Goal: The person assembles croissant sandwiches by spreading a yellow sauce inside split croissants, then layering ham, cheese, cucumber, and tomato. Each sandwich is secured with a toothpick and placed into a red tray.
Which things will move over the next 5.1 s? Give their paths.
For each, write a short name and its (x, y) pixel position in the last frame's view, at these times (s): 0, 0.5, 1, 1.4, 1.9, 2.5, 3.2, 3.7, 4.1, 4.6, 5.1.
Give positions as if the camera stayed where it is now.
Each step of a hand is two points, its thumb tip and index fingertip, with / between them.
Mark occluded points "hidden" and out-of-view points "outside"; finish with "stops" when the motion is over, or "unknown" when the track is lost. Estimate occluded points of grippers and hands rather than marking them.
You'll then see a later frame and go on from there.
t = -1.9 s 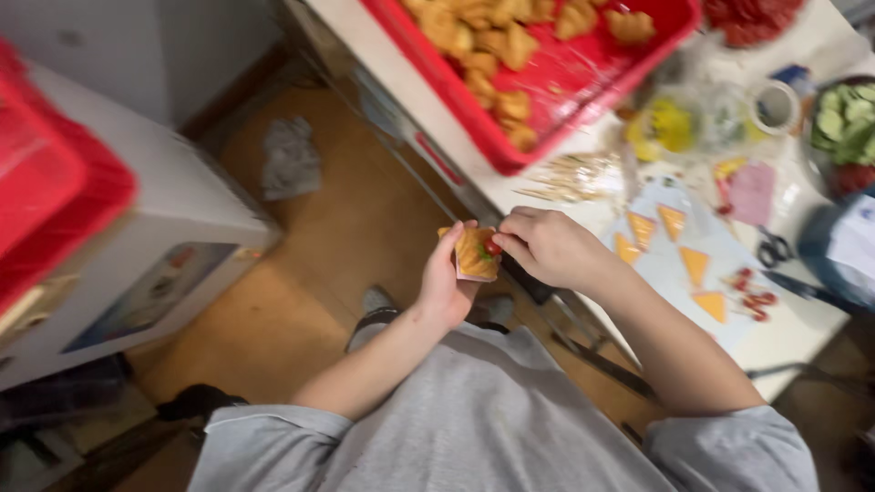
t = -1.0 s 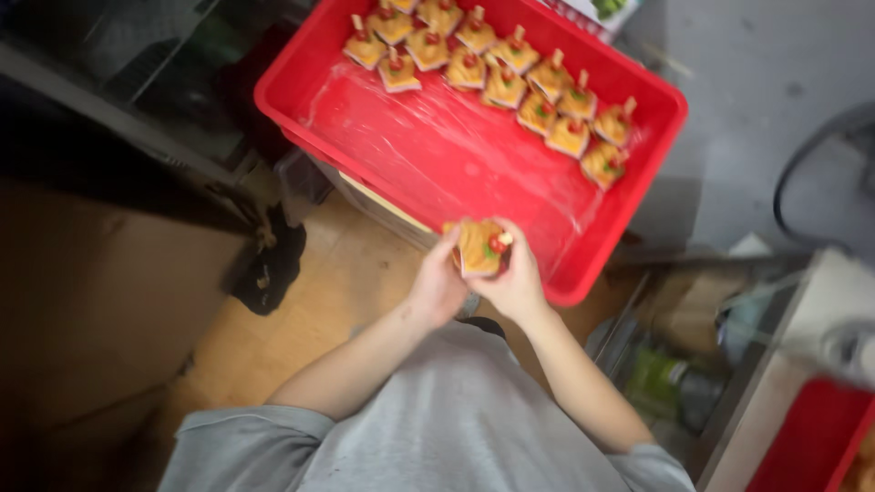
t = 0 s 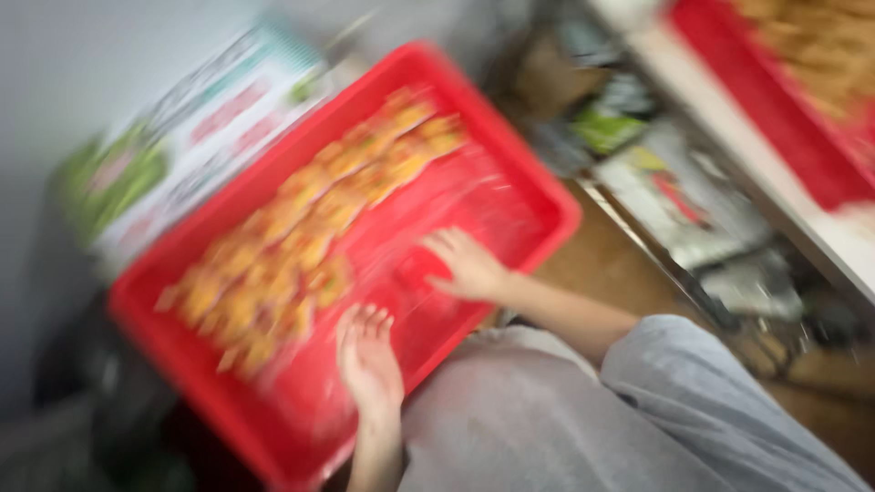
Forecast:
left hand: (349, 328)/(355, 305) (534, 281)/(541, 279) (743, 257)/(747, 241) (765, 225)/(787, 207) (848, 161)/(850, 145) (679, 89)/(682, 53) (820, 5)/(814, 3) outside outside outside outside
right hand: (430, 280)/(419, 238) (586, 336)/(590, 325) (761, 367)/(768, 362) outside outside outside/(874, 180) outside outside outside outside outside

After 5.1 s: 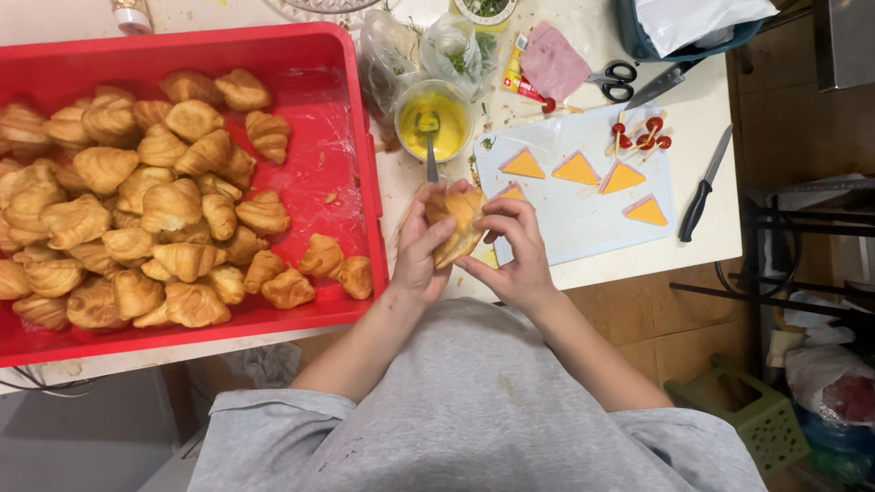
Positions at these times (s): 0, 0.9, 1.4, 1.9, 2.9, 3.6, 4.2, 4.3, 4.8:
split croissant: (455, 223) (429, 224) (325, 240) (331, 215) (343, 185) (391, 177) (406, 191) stops
metal spoon: (429, 146) (429, 146) (429, 146) (436, 137) (494, 126) (469, 175) (445, 214) (429, 233) (449, 222)
left hand: (451, 220)/(443, 184) (415, 225)/(419, 191) (298, 245)/(321, 207) (306, 216)/(328, 181) (331, 184)/(332, 153) (386, 181)/(394, 141) (402, 193)/(417, 154) stops
right hand: (456, 261)/(479, 225) (457, 261)/(471, 220) (446, 196)/(443, 166) (448, 158)/(443, 145) (544, 121)/(532, 122) (543, 170)/(540, 163) (497, 237)/(481, 216) (492, 251)/(475, 229) (523, 229)/(489, 220)

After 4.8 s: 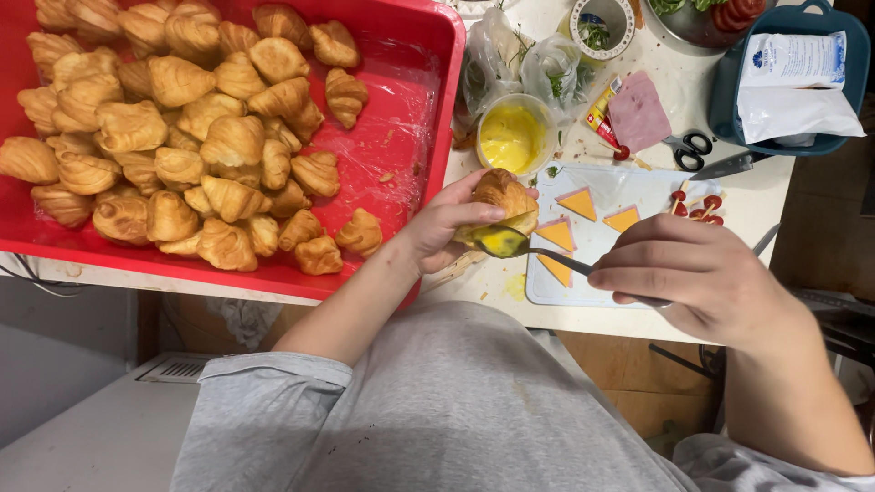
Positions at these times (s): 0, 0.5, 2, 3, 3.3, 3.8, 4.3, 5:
split croissant: (499, 208) (494, 206) (492, 230) (547, 243) (536, 250) (510, 247) (522, 194) (540, 173)
metal spoon: (558, 257) (555, 258) (493, 156) stops
left hand: (499, 214)/(520, 175) (495, 211)/(513, 175) (496, 231)/(507, 194) (546, 242)/(552, 214) (529, 248)/(530, 218) (499, 242)/(509, 210) (509, 186)/(523, 159) (533, 169)/(533, 148)
right hand: (634, 288)/(608, 271) (617, 298)/(599, 273) (498, 269)/(513, 241) (627, 259)/(628, 251) (601, 244)/(599, 236) (587, 220)/(586, 210) (713, 76)/(718, 66) (716, 55)/(734, 38)

